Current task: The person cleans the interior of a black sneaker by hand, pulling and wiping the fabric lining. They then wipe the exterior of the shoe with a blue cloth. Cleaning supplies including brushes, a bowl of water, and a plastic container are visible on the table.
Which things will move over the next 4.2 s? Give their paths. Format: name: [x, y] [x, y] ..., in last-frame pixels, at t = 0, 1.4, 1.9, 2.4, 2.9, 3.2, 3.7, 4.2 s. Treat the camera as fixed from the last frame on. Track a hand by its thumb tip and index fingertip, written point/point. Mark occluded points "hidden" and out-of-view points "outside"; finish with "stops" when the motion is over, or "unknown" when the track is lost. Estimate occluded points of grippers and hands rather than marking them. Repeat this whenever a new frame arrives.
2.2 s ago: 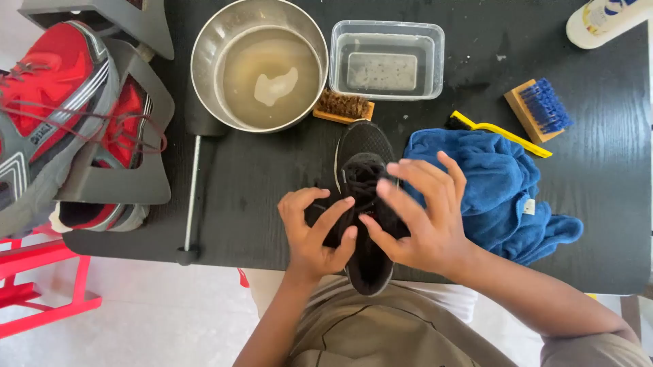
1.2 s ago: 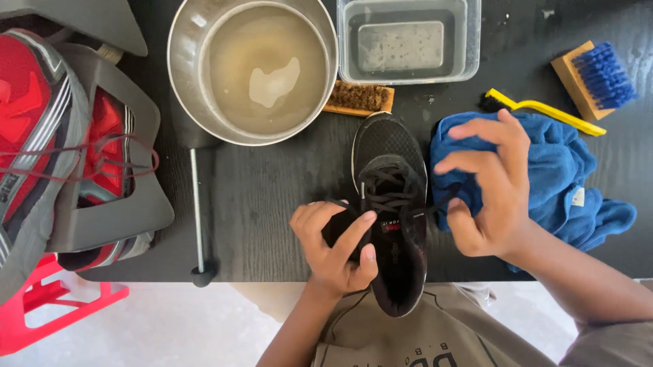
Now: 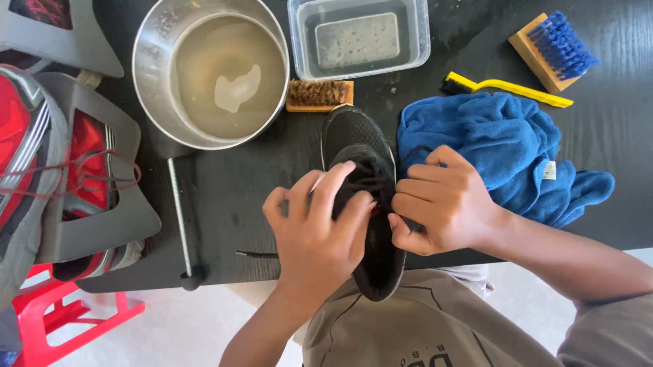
black shoelace: [367, 183] [358, 176] [362, 175] [356, 172] [359, 169] [350, 180] [360, 173] [361, 179]
left hand: [360, 190]/[361, 205] [356, 195]/[360, 195] [355, 202]/[355, 200] [352, 214]/[347, 194] [361, 199]/[362, 198] [326, 216]/[327, 213] [363, 192]/[370, 194] [374, 199]/[367, 198]
right hand: [390, 209]/[417, 215] [383, 184]/[368, 157] [414, 151]/[403, 151] [383, 200]/[386, 190] [386, 209]/[403, 205] [389, 204]/[408, 206] [395, 204]/[411, 206] [396, 204]/[413, 209]

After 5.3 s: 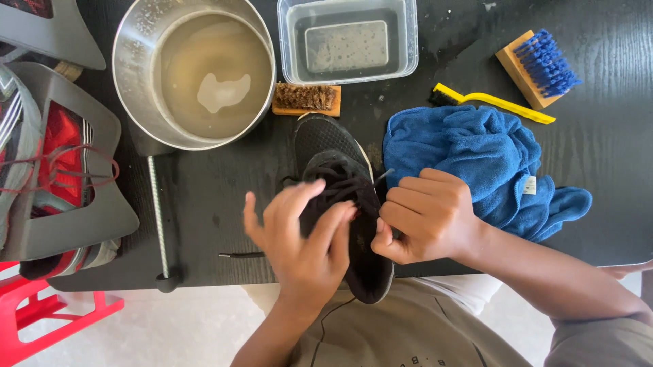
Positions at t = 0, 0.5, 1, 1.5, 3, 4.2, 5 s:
black sneaker: [347, 206] [345, 212] [347, 209] [338, 205] [350, 230] [343, 232] [347, 229]
black shoelace: [344, 190] [342, 192] [342, 197] [314, 193] [338, 203] [353, 203] [349, 219]
left hand: [343, 206]/[348, 210] [342, 208]/[343, 202] [343, 213]/[340, 224] [281, 227]/[263, 217] [335, 242]/[336, 208] [344, 254]/[330, 219] [348, 252]/[333, 212]
right hand: [379, 214]/[403, 226] [358, 231]/[393, 222] [375, 208]/[396, 219] [366, 211]/[360, 203] [355, 214]/[356, 225] [459, 158]/[449, 166] [392, 218]/[391, 219]

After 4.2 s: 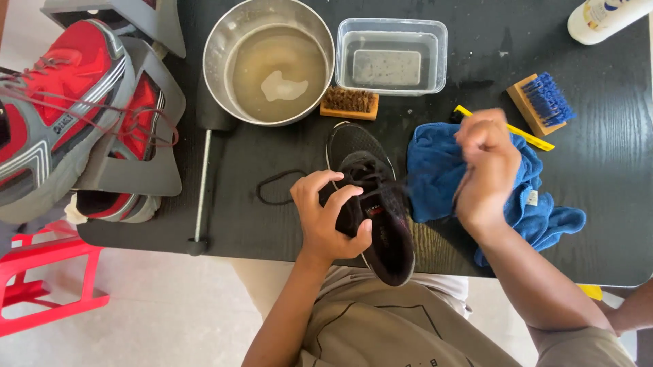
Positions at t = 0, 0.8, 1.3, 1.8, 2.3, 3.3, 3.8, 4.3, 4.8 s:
black shoelace: [380, 186] [381, 188] [362, 181] [356, 181] [357, 178] [360, 180] [364, 175] [356, 180] [357, 179]
left hand: [371, 221]/[361, 193] [375, 220]/[364, 189] [377, 219]/[342, 202] [346, 193]/[353, 198] [356, 194]/[356, 198] [359, 216]/[354, 197] [363, 195]/[362, 181] [345, 199]/[354, 195] [362, 192]/[357, 188]
right hand: [475, 151]/[466, 158] [419, 188]/[416, 194] [384, 198]/[378, 188] [371, 197]/[367, 192] [367, 193]/[369, 193] [397, 174]/[396, 167] [384, 196]/[390, 201] [391, 189]/[397, 202] [383, 199]/[389, 206]

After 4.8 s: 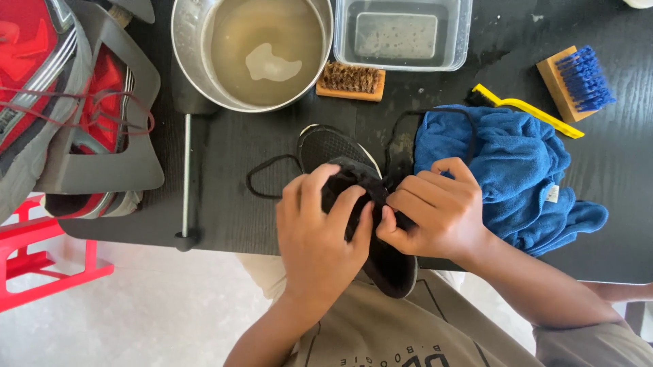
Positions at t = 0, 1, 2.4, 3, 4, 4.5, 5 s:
black sneaker: [364, 209] [367, 197] [375, 195] [376, 193] [375, 190] stops
black shoelace: [359, 183] [365, 175] [373, 170] [375, 167] [374, 163] [359, 169] [323, 160]
left hand: [364, 198]/[359, 194] [357, 209]/[373, 200] [374, 189]/[382, 186] [370, 192]/[385, 177] [379, 183]/[382, 177] [335, 179]/[338, 178] [350, 198]/[336, 181]
right hand: [388, 204]/[394, 210] [375, 198]/[400, 203] [395, 198]/[406, 205] [397, 194]/[408, 207] [397, 191]/[407, 202] [408, 184]/[420, 206] [391, 185]/[393, 179]

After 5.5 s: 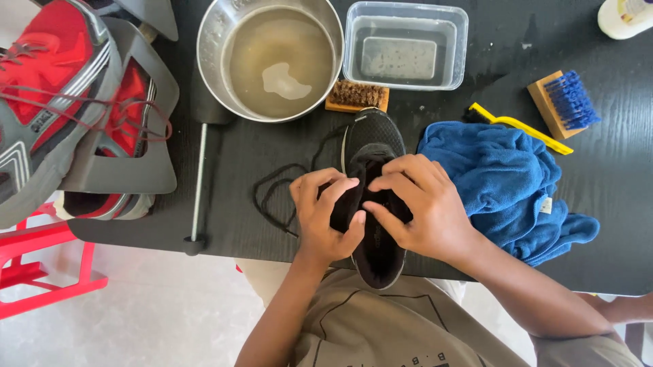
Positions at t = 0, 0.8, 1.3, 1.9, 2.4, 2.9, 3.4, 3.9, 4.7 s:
black sneaker: [374, 198] [384, 207] [375, 207] [361, 212] [372, 213] [370, 211] [371, 212] [370, 211] [379, 210]
black shoelace: [286, 189] [286, 189] [280, 198] [335, 195] [358, 189] [349, 187] [363, 194] stops
left hand: [363, 210]/[356, 184] [379, 231]/[351, 231] [362, 219]/[345, 235] [355, 237]/[339, 247] [358, 234]/[338, 248] [366, 233]/[364, 209] [368, 234]/[353, 212] [372, 230]/[360, 191] [356, 198]/[355, 192]
right hand: [376, 197]/[372, 186] [394, 185]/[389, 181] [378, 187]/[381, 194] [363, 208]/[359, 192] [399, 184]/[408, 185] [366, 196]/[369, 189] [416, 181]/[426, 194] [364, 197]/[372, 199] [377, 199]/[378, 184]

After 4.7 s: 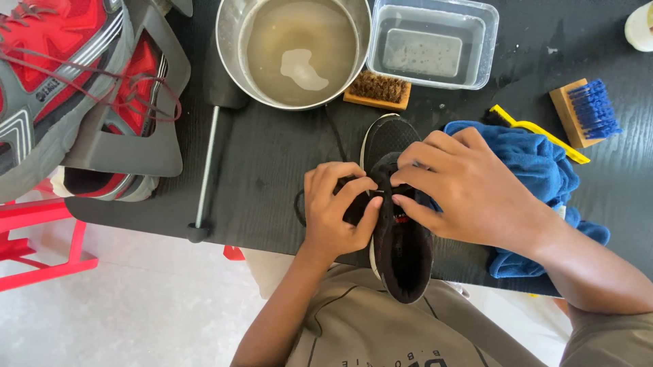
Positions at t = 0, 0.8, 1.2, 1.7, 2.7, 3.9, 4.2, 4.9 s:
black sneaker: [398, 208] [399, 207] [396, 207] [396, 207] [391, 219] stops
left hand: [376, 194]/[374, 188] [363, 192]/[373, 194] [355, 188]/[367, 197] [378, 203]/[380, 186] [379, 227]/[373, 231] [353, 190]/[356, 194] [399, 197]/[387, 189] [345, 193]/[349, 193]
right hand: [396, 197]/[398, 182] [391, 196]/[392, 191] [387, 196]/[388, 188] [391, 191]/[386, 192] [422, 191]/[440, 172] [435, 216]/[413, 203] [424, 215]/[407, 191] [427, 208]/[408, 198]

